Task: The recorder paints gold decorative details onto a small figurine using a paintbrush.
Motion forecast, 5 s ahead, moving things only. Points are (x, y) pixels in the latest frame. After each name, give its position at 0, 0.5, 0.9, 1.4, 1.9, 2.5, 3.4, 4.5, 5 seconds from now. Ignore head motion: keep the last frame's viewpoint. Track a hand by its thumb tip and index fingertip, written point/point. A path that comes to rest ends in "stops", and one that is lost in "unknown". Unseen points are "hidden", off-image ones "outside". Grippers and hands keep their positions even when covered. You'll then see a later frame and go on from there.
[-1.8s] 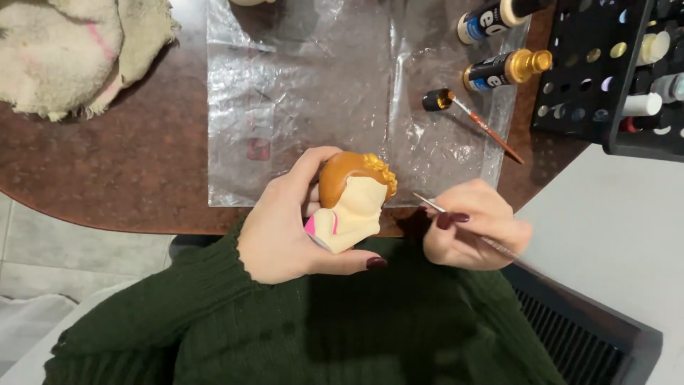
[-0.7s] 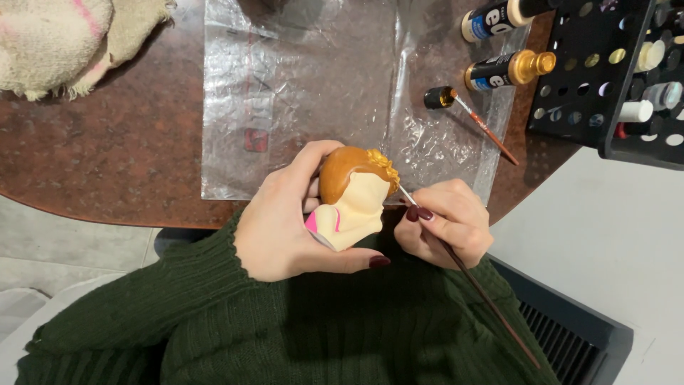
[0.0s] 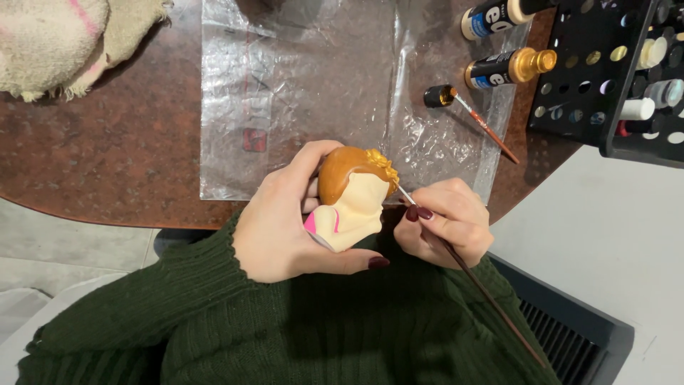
long dark brown fine paintbrush: (470, 274) (474, 277) (477, 280) (483, 279) (485, 270) (491, 265) (488, 265) (500, 262) (567, 227)
left hand: (373, 268)/(353, 155) (372, 265)/(352, 154) (374, 266)/(353, 155) (372, 265)/(352, 155) (373, 265)/(353, 153) (373, 265)/(355, 153) (376, 263)/(357, 153) (372, 265)/(352, 155) (347, 258)/(355, 142)
right hand: (400, 209)/(428, 209) (400, 215)/(431, 215) (400, 216)/(433, 216) (405, 215)/(436, 215) (408, 210)/(438, 209) (420, 203)/(450, 212) (419, 202)/(448, 209) (419, 200)/(447, 207) (525, 182)/(541, 186)

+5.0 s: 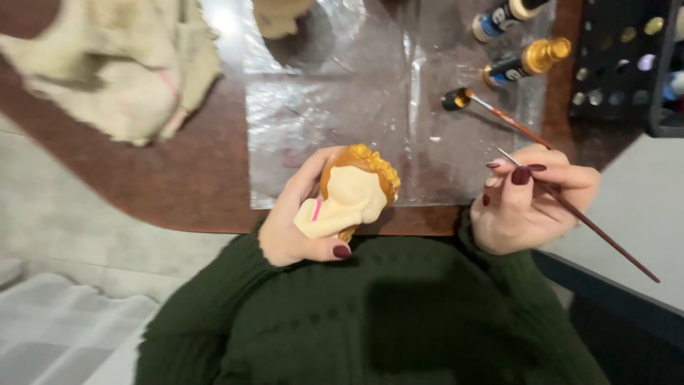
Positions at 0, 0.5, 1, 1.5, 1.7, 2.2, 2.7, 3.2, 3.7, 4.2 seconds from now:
girl figurine pot with gold crown and pink dress: (352, 192) (349, 192) (354, 201) (365, 191) (359, 182) (385, 204) (373, 190) (382, 200) (367, 192) (364, 188)
long dark brown fine paintbrush: (577, 214) (530, 203) (428, 196) (445, 192) (522, 160) outside (671, 43) (674, 101) (539, 143) (516, 133)
left hand: (343, 250)/(356, 151) (372, 276)/(328, 124) (393, 278)/(316, 113) (377, 247)/(354, 124) (379, 236)/(360, 129) (391, 253)/(393, 146) (389, 238)/(382, 139) (395, 236)/(374, 137) (371, 191)/(346, 147) (361, 185)/(341, 153)
right hand: (525, 172)/(546, 175) (492, 168)/(505, 153) (356, 243)/(438, 141) (376, 243)/(446, 139) (527, 172)/(585, 108) outside/(683, 65) (628, 34)/(609, 38) (679, 103)/(652, 94) (469, 193)/(453, 187) (443, 182)/(429, 186)

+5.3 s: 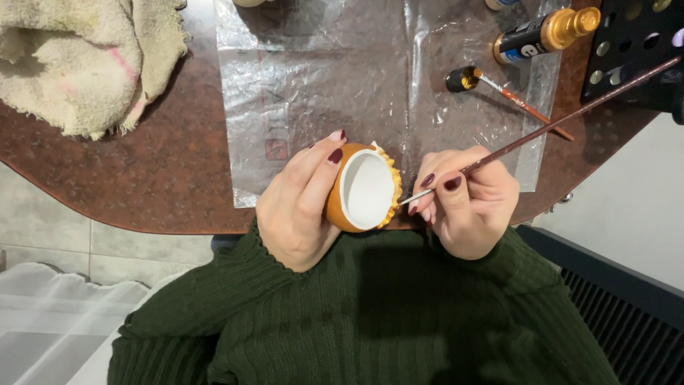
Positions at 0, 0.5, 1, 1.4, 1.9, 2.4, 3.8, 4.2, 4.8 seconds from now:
long dark brown fine paintbrush: (545, 129) (543, 126) (545, 193) (545, 194) (544, 197) (545, 198) (578, 197) outside outside
right hand: (451, 177)/(435, 182) (448, 174)/(433, 177) (446, 207)/(436, 195) (446, 209)/(440, 195) (444, 208)/(437, 194) (450, 209)/(442, 197) (484, 187)/(484, 174) outside/(679, 15) outside

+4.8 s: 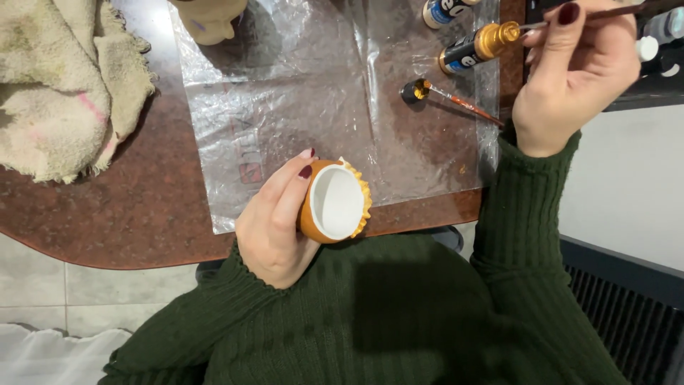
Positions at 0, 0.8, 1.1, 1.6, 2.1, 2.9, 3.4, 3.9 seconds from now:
long dark brown fine paintbrush: (625, 11) (491, 144) stops
left hand: (337, 197)/(302, 173) (332, 192)/(298, 175) (333, 192)/(300, 176) (337, 194)/(299, 178) (333, 191)/(297, 177) (323, 192)/(301, 178) (326, 191)/(302, 177) (337, 193)/(302, 176)
right hand: (575, 9)/(563, 11) (421, 186)/(406, 190) (417, 185)/(403, 190) stops

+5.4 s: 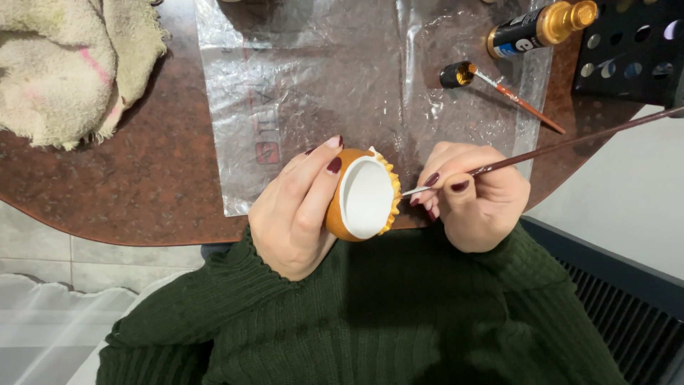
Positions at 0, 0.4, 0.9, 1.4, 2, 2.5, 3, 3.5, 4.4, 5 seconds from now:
long dark brown fine paintbrush: (549, 149) (552, 154) (548, 155) (562, 152) outside outside (568, 114) (564, 116) (566, 122) (562, 117)
right hand: (456, 179)/(439, 177) (459, 182)/(442, 177) (460, 187)/(440, 181) (471, 171)/(457, 165) outside/(653, 1) outside (460, 176)/(440, 177) (457, 177)/(439, 177) (462, 170)/(444, 170) (460, 172)/(442, 171)

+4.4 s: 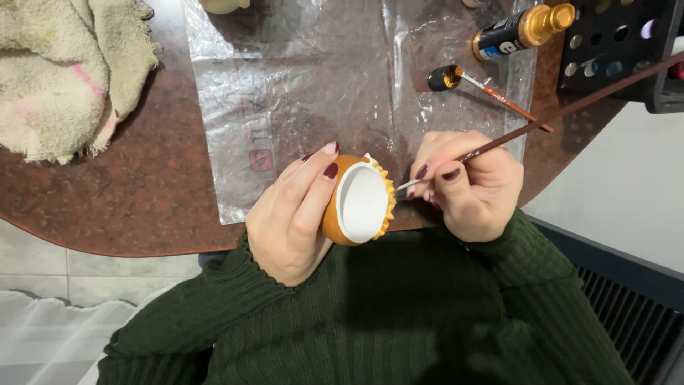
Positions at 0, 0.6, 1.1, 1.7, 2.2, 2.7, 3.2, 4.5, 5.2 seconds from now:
right hand: (446, 169)/(430, 170) (444, 171)/(428, 171) (445, 179)/(426, 179) (438, 177)/(421, 179) (438, 181)/(423, 177) (435, 182)/(422, 181) (445, 174)/(430, 171) (449, 168)/(431, 171) (444, 160)/(429, 160)

